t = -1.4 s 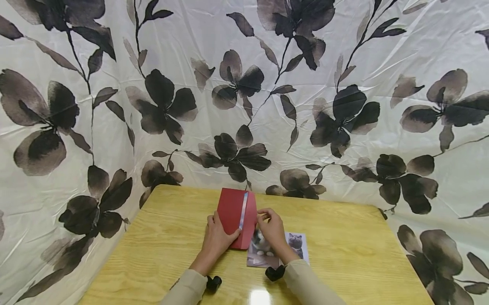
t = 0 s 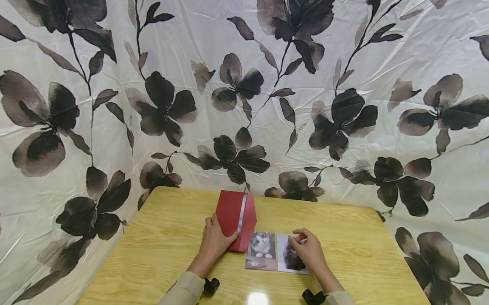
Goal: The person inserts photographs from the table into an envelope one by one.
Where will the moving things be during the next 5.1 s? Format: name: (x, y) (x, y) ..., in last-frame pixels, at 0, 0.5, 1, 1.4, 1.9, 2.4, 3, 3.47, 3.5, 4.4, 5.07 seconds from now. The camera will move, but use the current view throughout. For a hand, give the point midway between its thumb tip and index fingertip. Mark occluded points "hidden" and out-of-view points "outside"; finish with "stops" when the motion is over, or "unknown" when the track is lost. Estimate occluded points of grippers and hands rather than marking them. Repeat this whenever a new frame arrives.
dark gray cat photograph: (291, 254) (291, 254) (291, 254) (293, 253) (293, 252) (293, 252) (294, 253) (297, 249) (297, 249) (281, 223) (268, 216)
right hand: (283, 234) (291, 242) (295, 255) (294, 260) (293, 261) (294, 262) (297, 259) (300, 255) (300, 253) (284, 231) (271, 224)

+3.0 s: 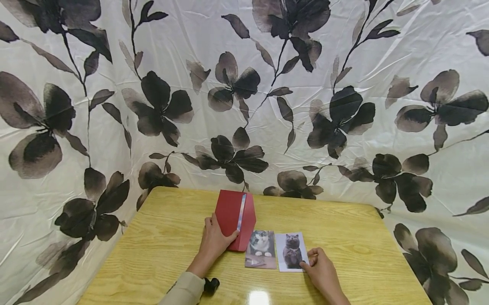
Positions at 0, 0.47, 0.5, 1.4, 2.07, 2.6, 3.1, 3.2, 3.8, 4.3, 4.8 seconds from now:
dark gray cat photograph: (293, 252) (295, 248) (295, 248) (280, 223) (267, 216) (260, 213) (255, 213) (255, 212) (253, 211) (249, 210) (246, 210)
right hand: (296, 257) (299, 253) (299, 252) (283, 230) (270, 223) (263, 219) (259, 219) (259, 218) (255, 216) (250, 216) (247, 215)

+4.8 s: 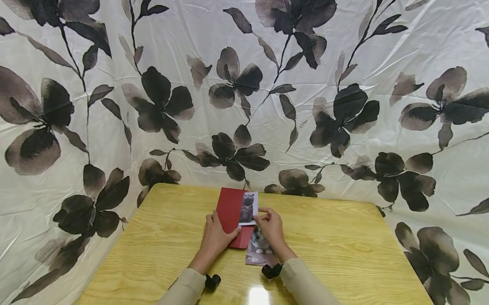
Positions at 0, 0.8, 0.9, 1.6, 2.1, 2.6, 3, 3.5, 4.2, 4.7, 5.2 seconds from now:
right hand: (248, 212) (242, 212) (241, 212) (239, 213) (238, 212) (235, 212) (236, 212) (245, 216) (261, 235) (264, 247) (263, 251)

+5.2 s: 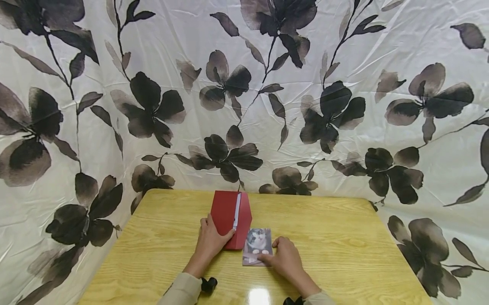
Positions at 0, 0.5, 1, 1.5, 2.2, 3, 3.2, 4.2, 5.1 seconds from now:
white and gray kitten photograph: (258, 247) (257, 248) (257, 246) (258, 246) (269, 222) (262, 209) (257, 208) (248, 209) (246, 209)
right hand: (258, 251) (259, 252) (260, 251) (262, 249) (273, 226) (266, 214) (262, 213) (253, 214) (248, 213)

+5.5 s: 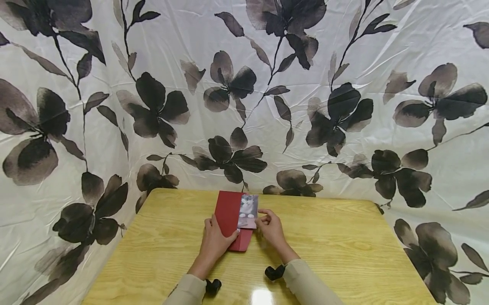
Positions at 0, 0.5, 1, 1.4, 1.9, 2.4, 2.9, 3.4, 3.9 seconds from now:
right hand: (249, 215) (245, 214) (242, 215) (240, 215) (238, 215) (236, 215) (234, 215) (236, 216) (246, 216)

